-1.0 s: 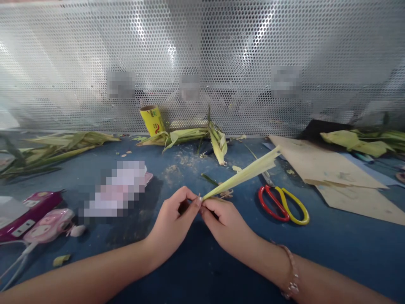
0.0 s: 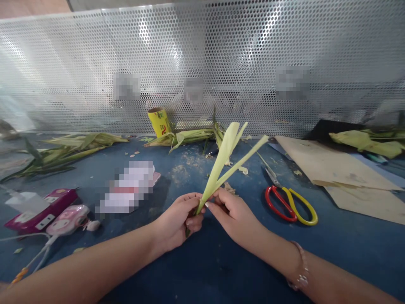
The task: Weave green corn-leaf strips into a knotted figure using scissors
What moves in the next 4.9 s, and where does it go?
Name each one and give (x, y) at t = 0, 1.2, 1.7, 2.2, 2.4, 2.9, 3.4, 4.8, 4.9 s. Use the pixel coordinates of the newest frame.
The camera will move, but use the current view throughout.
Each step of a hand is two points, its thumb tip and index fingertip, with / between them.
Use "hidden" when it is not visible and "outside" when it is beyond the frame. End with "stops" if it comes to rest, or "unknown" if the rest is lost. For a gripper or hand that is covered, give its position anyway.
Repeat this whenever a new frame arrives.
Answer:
bundle of pale green corn-leaf strips: (214, 179) (222, 180) (228, 187) (230, 185) (231, 184) (230, 186) (229, 183) (230, 177) (230, 177)
left hand: (207, 201)/(204, 205) (208, 198)/(205, 204) (210, 212)/(210, 216) (211, 196)/(208, 207) (212, 197)/(208, 207) (209, 196)/(204, 208) (210, 198)/(205, 209) (211, 200)/(207, 203) (210, 200)/(208, 203)
right hand: (208, 204)/(203, 205) (211, 201)/(211, 207) (207, 208)/(199, 214) (207, 209)/(207, 222) (207, 208)/(206, 217) (208, 206)/(208, 214) (210, 207)/(210, 212) (216, 204)/(218, 209) (217, 202)/(219, 208)

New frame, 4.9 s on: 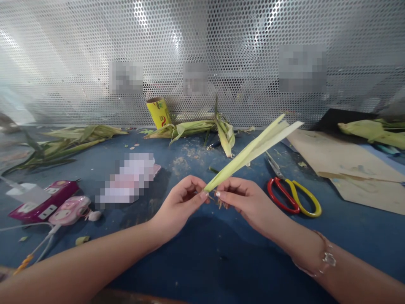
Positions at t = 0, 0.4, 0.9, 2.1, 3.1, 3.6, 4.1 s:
bundle of pale green corn-leaf strips: (231, 168) (223, 162) stops
left hand: (210, 191)/(207, 194) (205, 186)/(201, 187) (206, 185)/(199, 191) stops
right hand: (217, 193)/(219, 199) (219, 191)/(221, 198) (211, 204)/(215, 204) (216, 198)/(215, 203) (212, 203)/(218, 195) (222, 187)/(222, 191) (216, 195)/(213, 193)

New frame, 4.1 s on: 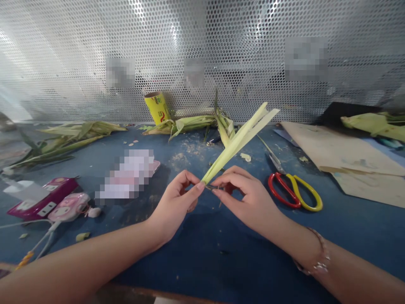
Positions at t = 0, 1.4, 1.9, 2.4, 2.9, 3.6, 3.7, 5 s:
bundle of pale green corn-leaf strips: (224, 158) (210, 153) (216, 158) (225, 161) (227, 161) (225, 162) (223, 161) (232, 162)
left hand: (204, 182)/(197, 189) (198, 176)/(191, 183) (202, 179)/(196, 188) (207, 183)/(200, 192) (208, 184)/(200, 193) (211, 192)/(201, 191) (210, 191)/(200, 191) (214, 196)/(202, 197)
right hand: (216, 191)/(213, 189) (238, 172)/(226, 167) (218, 192)/(209, 189) (211, 194)/(215, 195) (213, 191)/(215, 194) (216, 190)/(209, 195) (215, 190)/(208, 195) (213, 201)/(221, 197)

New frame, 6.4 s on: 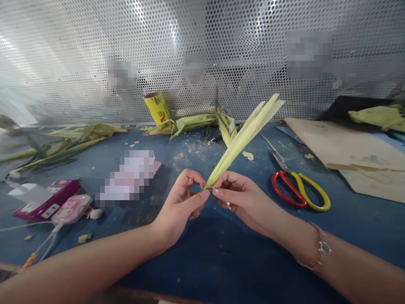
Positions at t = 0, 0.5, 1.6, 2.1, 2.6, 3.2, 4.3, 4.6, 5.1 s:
bundle of pale green corn-leaf strips: (228, 160) (227, 158) (222, 163) (221, 167) (209, 188) (213, 196) (214, 192) (217, 197) (213, 194)
short piece of brown twine: (212, 190) hidden (202, 195) (209, 191) (209, 198) (212, 201) (214, 194) (217, 197) (216, 200)
left hand: (210, 190)/(202, 188) (207, 183)/(202, 189) (195, 174)/(193, 183) (206, 180)/(203, 190) (204, 195)/(203, 197) (203, 199)/(209, 206) (206, 189)/(206, 194) (215, 196)/(215, 196) (216, 195)/(214, 195)
right hand: (212, 191)/(219, 190) (210, 190)/(216, 190) (206, 202)/(205, 212) (212, 192)/(218, 207) (206, 210)/(230, 205) (220, 199)/(236, 213) (222, 201)/(241, 217) (221, 204)/(230, 220) (218, 208)/(226, 224)

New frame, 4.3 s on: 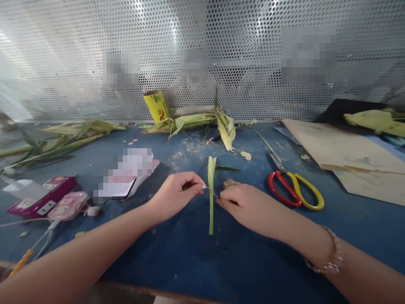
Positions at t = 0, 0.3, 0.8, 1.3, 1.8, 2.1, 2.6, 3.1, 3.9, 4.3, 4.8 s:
bundle of pale green corn-leaf strips: (211, 191) (214, 196) (211, 192) (204, 193) (195, 186) (196, 191) (201, 198) (207, 199) stops
short piece of brown twine: (212, 193) (215, 196) (213, 199) (207, 197) (203, 194) (202, 199) (209, 195) (210, 188) (212, 178) stops
left hand: (203, 187)/(204, 193) (213, 194)/(212, 195) (214, 194)/(212, 193) (208, 180)/(203, 187) (198, 175)/(192, 180) (198, 172)/(191, 182) (209, 189)/(208, 193) (211, 193)/(211, 193) (212, 189)/(210, 193) stops
right hand: (219, 200)/(238, 215) (218, 203)/(227, 218) (215, 206)/(223, 222) (211, 200)/(224, 216) (207, 203)/(216, 215) (206, 209)/(217, 219) (217, 188)/(218, 198) (217, 185)/(212, 191) (218, 192)/(214, 191) (218, 191)/(218, 197) (218, 192)/(214, 197)

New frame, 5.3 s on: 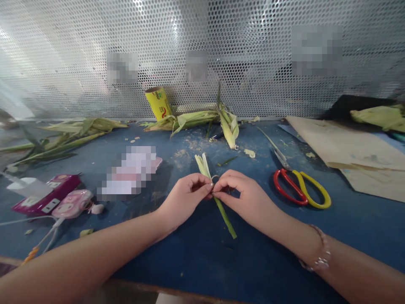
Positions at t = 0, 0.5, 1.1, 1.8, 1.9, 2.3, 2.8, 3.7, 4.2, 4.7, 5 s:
short piece of brown twine: (215, 177) (216, 185) (217, 185) (215, 183) (214, 183) hidden hidden (215, 188) (218, 188) (214, 191) (212, 184)
left hand: (215, 184)/(213, 190) (213, 189)/(216, 191) (210, 188)/(215, 193) (212, 187)/(214, 183) (212, 187)/(214, 184) (219, 188)/(216, 189) (216, 194)/(213, 195) (216, 189)/(211, 193) (213, 188)/(208, 191) stops
right hand: (217, 191)/(215, 195) (218, 189)/(217, 191) (221, 191)/(215, 194) (220, 188)/(211, 192) (219, 188)/(212, 194) (218, 193)/(221, 200) (216, 195)/(220, 201) (222, 193)/(221, 200) (233, 191)/(233, 198) (221, 199)/(224, 204) (219, 201)/(219, 198)

